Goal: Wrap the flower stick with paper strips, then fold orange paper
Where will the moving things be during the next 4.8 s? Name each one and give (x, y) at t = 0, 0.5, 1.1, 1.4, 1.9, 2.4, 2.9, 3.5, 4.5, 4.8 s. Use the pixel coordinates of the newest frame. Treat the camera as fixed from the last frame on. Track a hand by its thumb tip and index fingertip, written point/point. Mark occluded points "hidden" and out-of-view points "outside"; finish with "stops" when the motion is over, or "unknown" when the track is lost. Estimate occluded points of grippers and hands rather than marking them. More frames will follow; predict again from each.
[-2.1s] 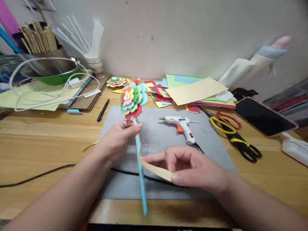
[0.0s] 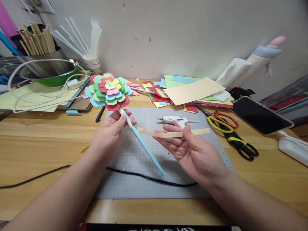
paper flower on blue stick: (122, 112) (122, 112) (122, 115) (124, 116) (120, 107) (124, 105) (118, 105) (121, 108) (123, 110) (122, 111)
beige paper strip: (166, 134) (166, 154) (159, 155) (159, 156) (164, 128) (162, 126) (155, 129) (161, 132) (165, 158) (149, 144)
left hand: (127, 114)/(131, 115) (129, 115)/(131, 115) (128, 116)/(129, 117) (129, 115)/(130, 119) (131, 116)/(130, 111) (137, 122)/(141, 124) (125, 111)/(132, 108) (129, 113)/(132, 114) (131, 117)/(135, 118) (130, 117)/(134, 118)
right hand: (184, 123)/(165, 129) (177, 148)/(153, 147) (160, 157)/(140, 157) (160, 156)/(143, 153) (155, 148)/(151, 143) (155, 147)/(154, 147) (156, 150)/(154, 149) (172, 128)/(161, 129) (161, 159)/(144, 151) (155, 156)/(147, 138)

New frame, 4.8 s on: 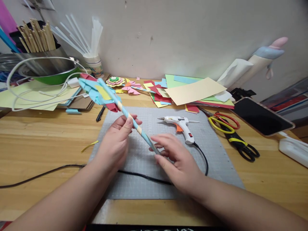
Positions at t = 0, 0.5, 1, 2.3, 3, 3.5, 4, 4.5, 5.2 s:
paper flower on blue stick: (124, 110) (131, 103) (132, 103) (147, 100) (131, 106) (132, 107) (134, 109) (134, 105) (134, 103)
beige paper strip: (151, 144) (156, 130) (149, 130) (154, 130) (149, 138) (150, 144) (151, 164) (180, 144) (178, 145)
left hand: (132, 116)/(136, 117) (134, 117)/(141, 113) (139, 120)/(140, 120) (141, 125)/(135, 122) (144, 126)/(148, 125) (145, 127)/(150, 129) (148, 128)/(152, 131) (149, 130)/(150, 134) (150, 132)/(158, 138)
right hand: (156, 156)/(149, 138) (161, 143)/(158, 141) (160, 142)/(155, 145) (166, 139)/(161, 138) (160, 145)/(156, 150) (159, 144)/(157, 151) (159, 146)/(159, 158) (161, 143)/(154, 150) (162, 145)/(156, 153)

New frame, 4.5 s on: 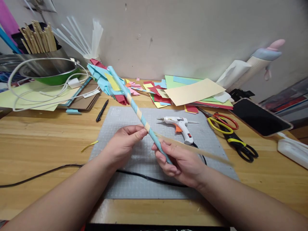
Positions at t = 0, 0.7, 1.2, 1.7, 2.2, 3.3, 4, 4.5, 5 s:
paper flower on blue stick: (133, 105) (133, 103) (128, 107) (128, 105) (119, 109) (125, 106) (119, 110) (121, 113) (117, 112)
beige paper strip: (178, 144) (176, 144) (167, 131) (170, 144) (173, 134) (164, 133) (157, 131) (160, 133) (154, 132)
white hot glue gun: (180, 124) (180, 124) (180, 124) (180, 124) (180, 124) (180, 124) (180, 124) (186, 112) (206, 98)
left hand: (148, 131)/(149, 134) (149, 132)/(156, 138) (146, 131)/(150, 133) (149, 130)/(155, 137) (149, 132)/(153, 135) (147, 128)/(152, 135) (138, 123)/(139, 125) (140, 128)/(143, 128) (132, 128)/(135, 126)
right hand: (160, 143)/(153, 149) (161, 145)/(154, 153) (157, 144)/(151, 145) (157, 144)/(149, 152) (159, 145)/(156, 141) (158, 143)/(155, 147) (186, 115)/(189, 126) (182, 122)/(182, 121) (191, 114)/(196, 115)

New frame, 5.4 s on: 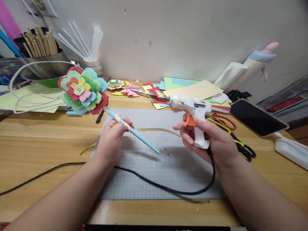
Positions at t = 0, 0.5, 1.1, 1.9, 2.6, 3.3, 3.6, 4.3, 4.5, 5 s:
paper flower on blue stick: (109, 112) (104, 112) (104, 113) (105, 113) (104, 114) (103, 114) (104, 114) (110, 115) (112, 115) (114, 116)
beige paper strip: (153, 129) (146, 122) (140, 126) (146, 121) (142, 122) (144, 119) (144, 120) (158, 122) (160, 124) (162, 128)
white hot glue gun: (193, 113) (233, 106) (174, 128) (174, 126) (177, 122) (180, 120) (178, 119) (181, 124) stops
left hand: (128, 127)/(130, 125) (127, 124)/(128, 122) (131, 126)/(131, 123) (130, 124)/(130, 122) (129, 123)/(128, 121) (127, 122)/(127, 121) (129, 123)/(128, 122) (135, 127)/(134, 125) (136, 128)/(136, 127) (137, 128)/(137, 128)
right hand: (194, 119)/(182, 126) (225, 122)/(204, 119) (168, 139)/(169, 145) (168, 136)/(169, 144) (171, 130)/(172, 138) (174, 126)/(177, 136) (174, 124)/(175, 132) (161, 141)/(157, 136) (171, 127)/(162, 129) (186, 121)/(176, 124)

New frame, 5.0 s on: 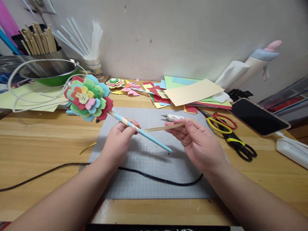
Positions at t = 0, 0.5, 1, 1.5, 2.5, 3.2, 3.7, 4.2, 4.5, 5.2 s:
paper flower on blue stick: (114, 115) (112, 114) (112, 112) (116, 108) (115, 107) (114, 112) (114, 109) (116, 110) (116, 108) (112, 111)
beige paper strip: (163, 128) (158, 137) (153, 139) (150, 140) (145, 143) (160, 131) (156, 132) (155, 135) (153, 139) (155, 145)
left hand: (137, 128)/(137, 127) (137, 126)/(137, 125) (138, 123)/(137, 122) (138, 122)/(136, 125) (136, 121)/(132, 124) (133, 118)/(132, 117) (131, 116)/(136, 121) (133, 118)/(136, 122) (133, 118)/(136, 123) (131, 120)/(130, 126)
right hand: (187, 120)/(177, 124) (183, 137)/(170, 139) (177, 151)/(163, 150) (175, 156)/(159, 154) (160, 168)/(147, 163) (156, 145)/(153, 145) (163, 133)/(155, 138) (171, 134)/(158, 137) (167, 144)/(155, 143) (153, 156)/(151, 136)

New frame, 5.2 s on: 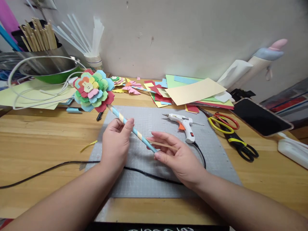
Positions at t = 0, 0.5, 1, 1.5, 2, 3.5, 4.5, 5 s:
paper flower on blue stick: (113, 110) (116, 112) (116, 113) (119, 109) (122, 105) (124, 106) (127, 105) (142, 98)
beige paper strip: (156, 144) (161, 138) (160, 137) (162, 138) (162, 138) (164, 137) (164, 137) (170, 132)
left hand: (133, 119)/(131, 125) (134, 118)/(138, 123) (135, 117)/(137, 124) (138, 119)/(141, 125) (139, 120)/(143, 121) (149, 128)/(145, 133) (146, 126)/(144, 130) (137, 122)/(142, 121)
right hand: (155, 156)/(152, 135) (160, 146)/(157, 129) (159, 147)/(160, 130) (160, 144)/(160, 130) (161, 142)/(158, 133) (163, 141)/(164, 129) (162, 141)/(164, 130) (168, 133)/(171, 125)

